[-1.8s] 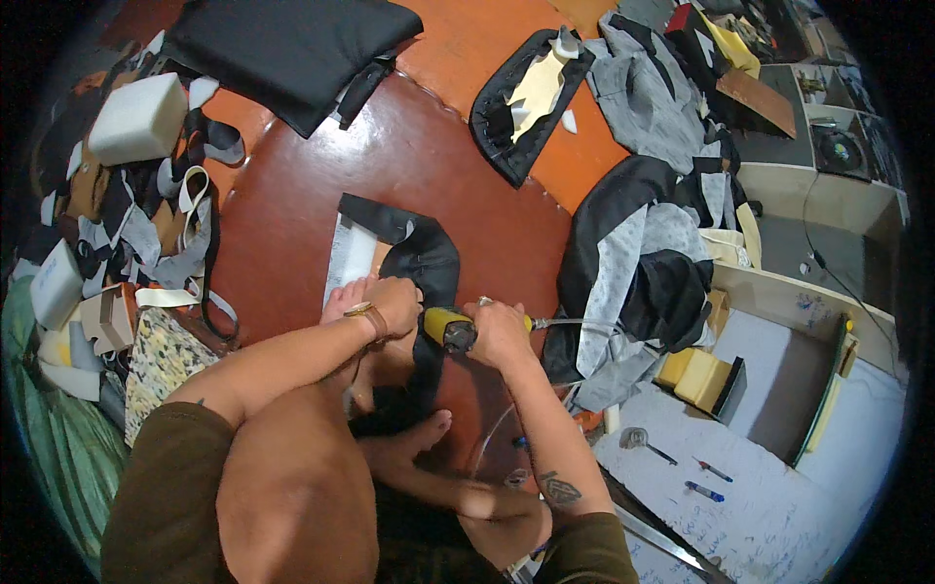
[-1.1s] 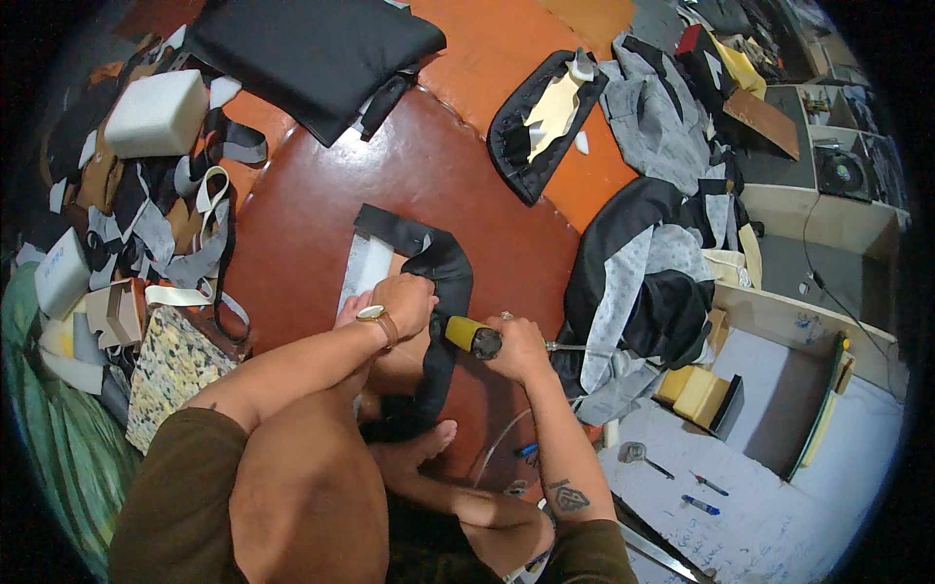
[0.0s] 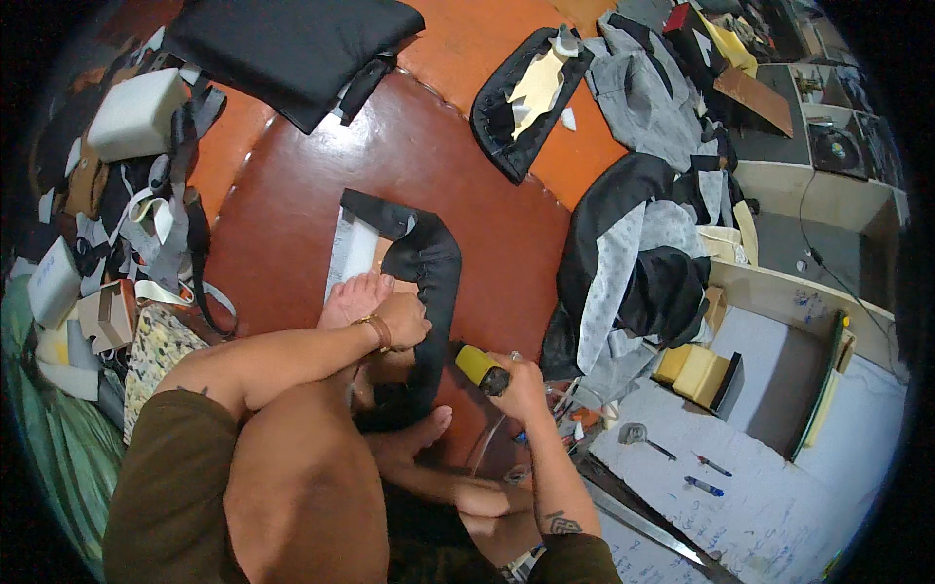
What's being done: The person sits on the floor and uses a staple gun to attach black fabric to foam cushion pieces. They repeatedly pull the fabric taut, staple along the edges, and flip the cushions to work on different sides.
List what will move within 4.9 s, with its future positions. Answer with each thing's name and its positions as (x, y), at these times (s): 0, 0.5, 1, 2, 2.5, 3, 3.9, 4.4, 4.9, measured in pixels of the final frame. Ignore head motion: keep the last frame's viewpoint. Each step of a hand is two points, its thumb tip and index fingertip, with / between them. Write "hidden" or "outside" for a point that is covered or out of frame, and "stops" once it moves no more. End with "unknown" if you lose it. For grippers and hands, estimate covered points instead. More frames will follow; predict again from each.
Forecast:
yellow pneumatic staple gun: (485, 372) (455, 360) (472, 327) (481, 294) (478, 292) (473, 292) (452, 285) stops
black fabric-covered cushion with brown board backing: (402, 295) (402, 287) (394, 317) (404, 313) (395, 315) (397, 316) (398, 310) (398, 307) (394, 313)
left hand: (432, 324)/(412, 331) (412, 324)/(385, 280) (430, 306)/(411, 306) (423, 232)/(431, 226) (409, 265)/(415, 254) (402, 296)/(418, 266) (402, 239)/(405, 222) (406, 246)/(409, 240) (402, 275)/(411, 244)
right hand: (488, 386)/(486, 356) (460, 369)/(465, 348) (470, 342)/(479, 321) (465, 301)/(472, 295) (460, 295)/(468, 293) (454, 304)/(454, 310) (431, 302)/(435, 307) stops

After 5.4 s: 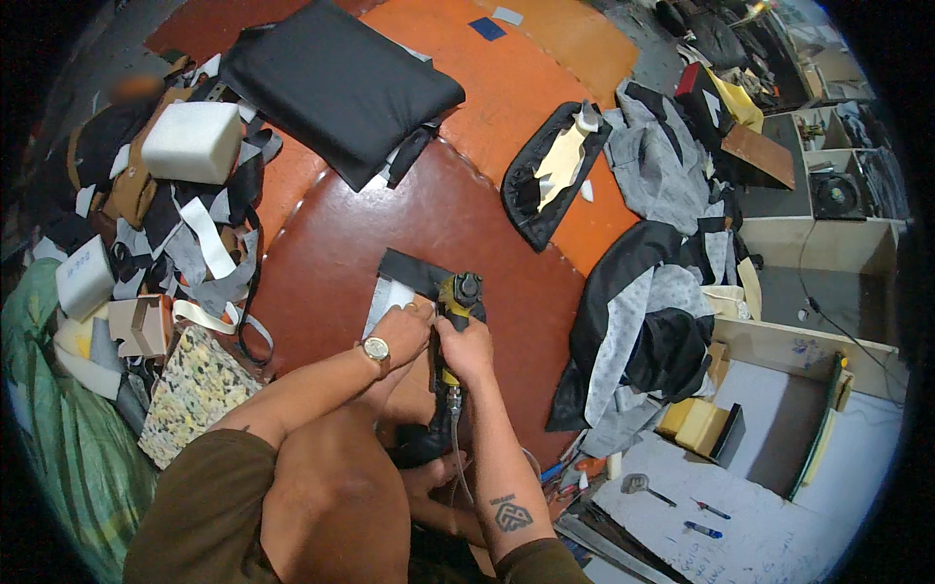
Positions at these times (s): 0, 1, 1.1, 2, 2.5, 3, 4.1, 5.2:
yellow pneumatic staple gun: (457, 312) (484, 354) (484, 352) (481, 345) (462, 310) (463, 319) (568, 372) (568, 372)
black fabric-covered cushion with brown board backing: (418, 365) (426, 360) (424, 359) (425, 359) (418, 363) (420, 361) (529, 301) (387, 303)
left hand: (421, 338)/(420, 325) (443, 300)/(433, 306) (438, 303)/(427, 306) (445, 300)/(427, 305) (435, 301)/(415, 299) (435, 301)/(418, 296) (345, 282)/(343, 297) (428, 308)/(401, 300)
right hand: (440, 317)/(447, 325) (470, 363)/(466, 372) (470, 363)/(466, 372) (465, 357)/(465, 366) (451, 324)/(455, 332) (449, 329)/(456, 339) (637, 326)/(639, 312) (517, 550)/(508, 531)

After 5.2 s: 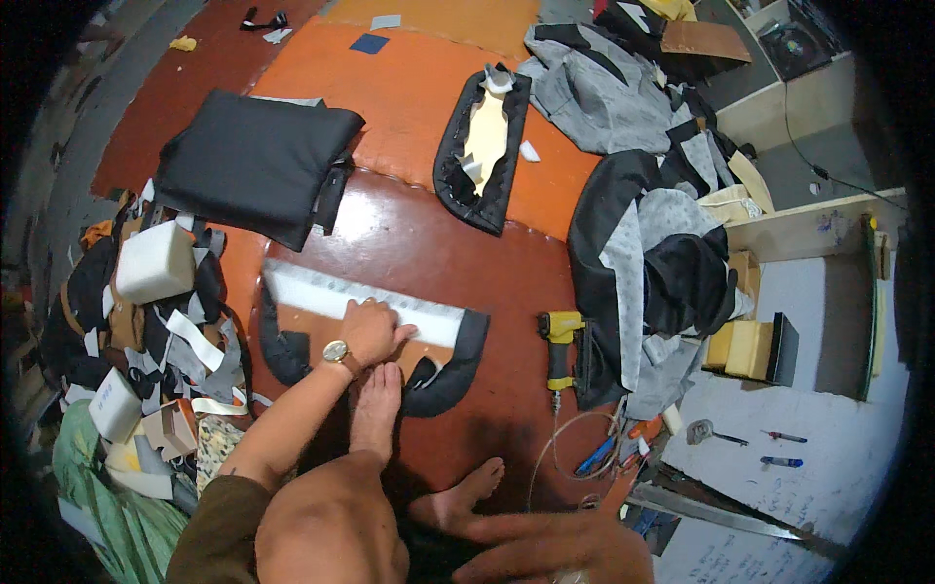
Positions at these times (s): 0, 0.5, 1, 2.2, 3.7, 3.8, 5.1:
yellow pneumatic staple gun: (562, 347) (562, 347) (562, 347) (562, 347) (560, 347) (557, 350) (538, 374)
black fabric-covered cushion with brown board backing: (374, 339) (351, 344) (354, 343) (350, 354) (347, 358) (347, 358) (351, 347)
left hand: (413, 330)/(388, 331) (414, 311)/(407, 290) (432, 334)/(434, 316) (442, 378)/(448, 371) (422, 407)/(451, 382) (423, 408)/(452, 382) (453, 317)/(438, 313)
right hand: (496, 573)/(470, 556) (615, 432)/(613, 395) (463, 357)/(469, 343) (454, 356)/(436, 364) (543, 364)/(583, 344) (543, 365)/(583, 345) (475, 338)/(466, 336)

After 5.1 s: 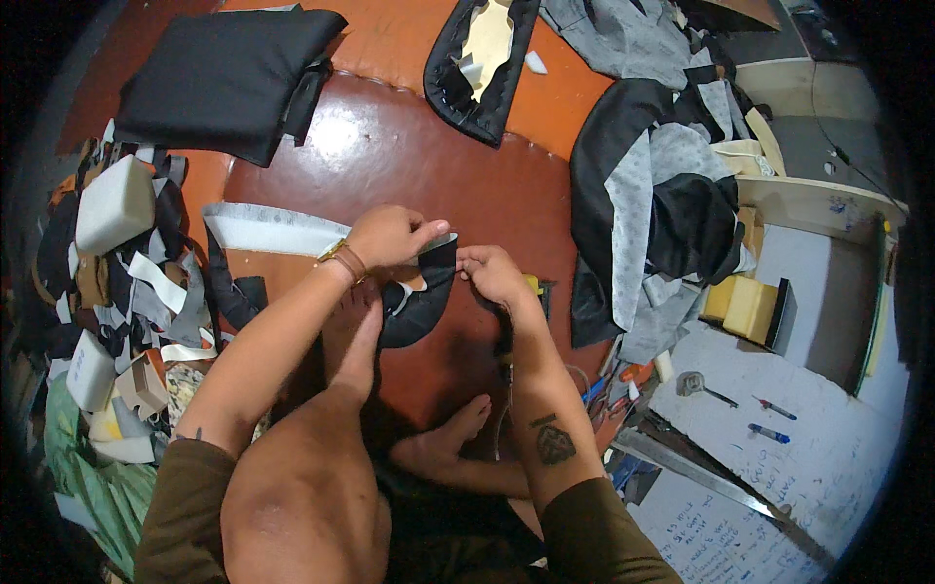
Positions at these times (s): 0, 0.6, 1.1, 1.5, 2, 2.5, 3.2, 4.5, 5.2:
yellow pneumatic staple gun: (536, 293) (536, 293) (536, 293) (536, 293) (536, 293) (536, 293) (536, 293) (451, 328) (536, 217)
left hand: (437, 238)/(419, 232) (451, 258)/(425, 248) (420, 265)/(403, 255) (424, 275)/(428, 252) (418, 283)/(425, 267) (414, 293)/(421, 284) (395, 334)/(421, 301) (409, 326)/(418, 298) (239, 215)/(256, 225)
right hand: (461, 262)/(450, 259) (455, 263)/(447, 259) (442, 267)/(443, 257) (445, 275)/(445, 263) (445, 282)/(441, 265) (440, 292)/(432, 276) (462, 328)/(486, 294) (441, 331)/(466, 335) (404, 299)/(431, 267)

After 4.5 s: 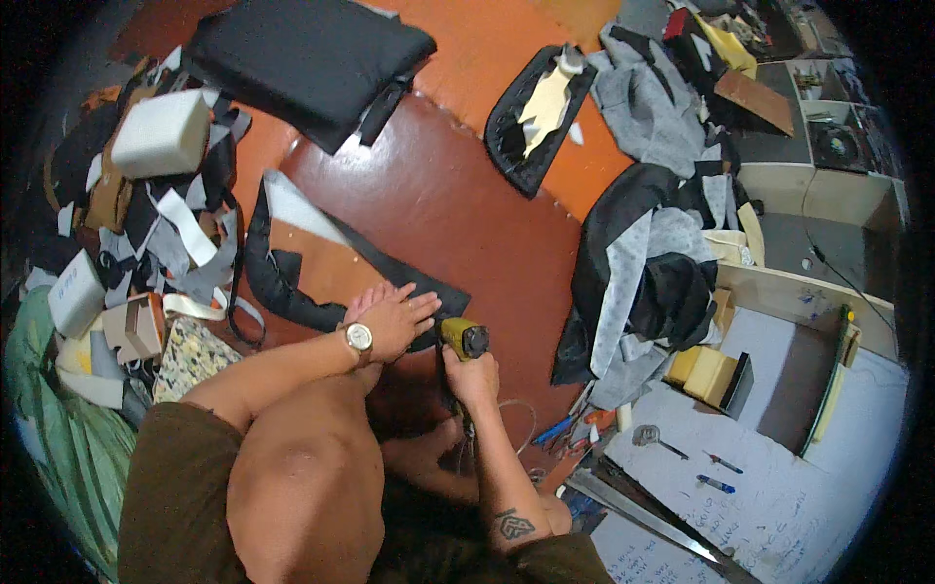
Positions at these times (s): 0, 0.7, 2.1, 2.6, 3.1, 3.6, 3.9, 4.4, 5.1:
yellow pneumatic staple gun: (463, 343) (551, 266) (551, 266) (551, 266) (551, 266) (551, 266) (551, 266) (553, 251) (509, 269)
black fabric-covered cushion with brown board backing: (339, 273) (360, 276) (420, 309) (421, 311) (421, 318) (409, 326) (411, 329) (422, 325) (422, 324)
left hand: (421, 334)/(434, 312) (288, 189)/(296, 204) (396, 236)/(400, 221) (396, 240)/(401, 229) (396, 241)/(405, 233) (395, 239)/(378, 238) (387, 255)/(359, 241) (383, 259)/(361, 244) (377, 264)/(363, 244)
right hand: (448, 345)/(465, 354) (424, 310)/(448, 288) (435, 230)/(436, 229) (412, 224)/(415, 227) (413, 238)/(412, 232) (385, 279)/(386, 274) (374, 278)/(377, 272) (520, 270)/(550, 255) (499, 289)/(514, 265)

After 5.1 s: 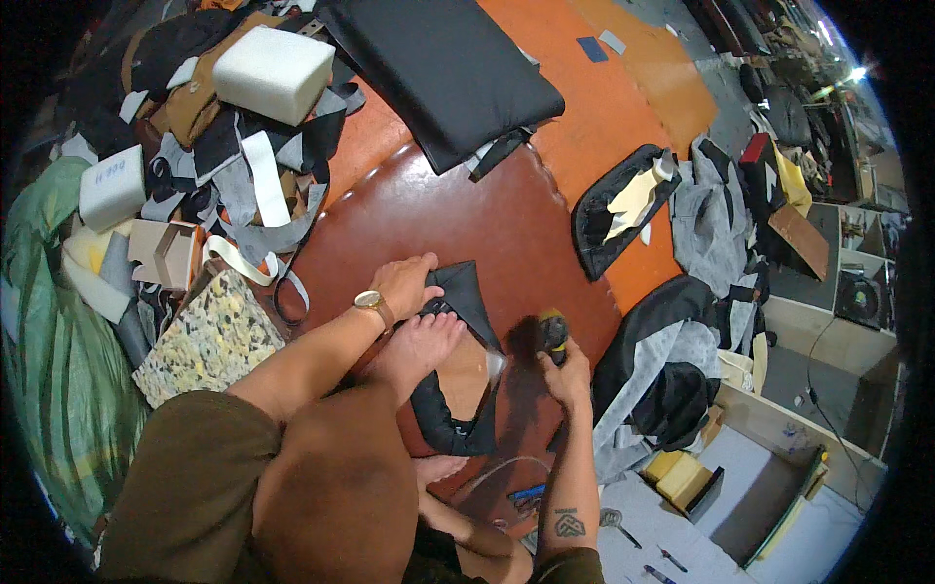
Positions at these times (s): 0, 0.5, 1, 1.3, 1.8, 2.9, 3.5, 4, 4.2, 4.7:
yellow pneumatic staple gun: (554, 339) (475, 310) (519, 308) (576, 348) (576, 348) (576, 334) (509, 352) (538, 390) (528, 405) (524, 411)
black fabric-covered cushion with brown board backing: (460, 362) (461, 363) (462, 361) (461, 363) (472, 310) (456, 297) (457, 294) (461, 301) (452, 297) (452, 298)
left hand: (438, 292)/(431, 268) (439, 294)/(433, 268) (436, 293)/(432, 269) (426, 290)/(409, 282) (496, 268)/(477, 287) (472, 310)/(449, 311) (472, 313)/(455, 312) (482, 337)/(450, 347) (486, 352)/(453, 373) (473, 369)/(446, 374)
right hand: (540, 354)/(558, 336) (476, 334)/(492, 321) (512, 323)/(531, 317) (478, 394)/(512, 382) (488, 345)/(494, 340) (551, 344)/(593, 335) (521, 367)/(514, 335) (546, 410)/(542, 381) (536, 422)/(532, 390) (533, 430)/(531, 395)

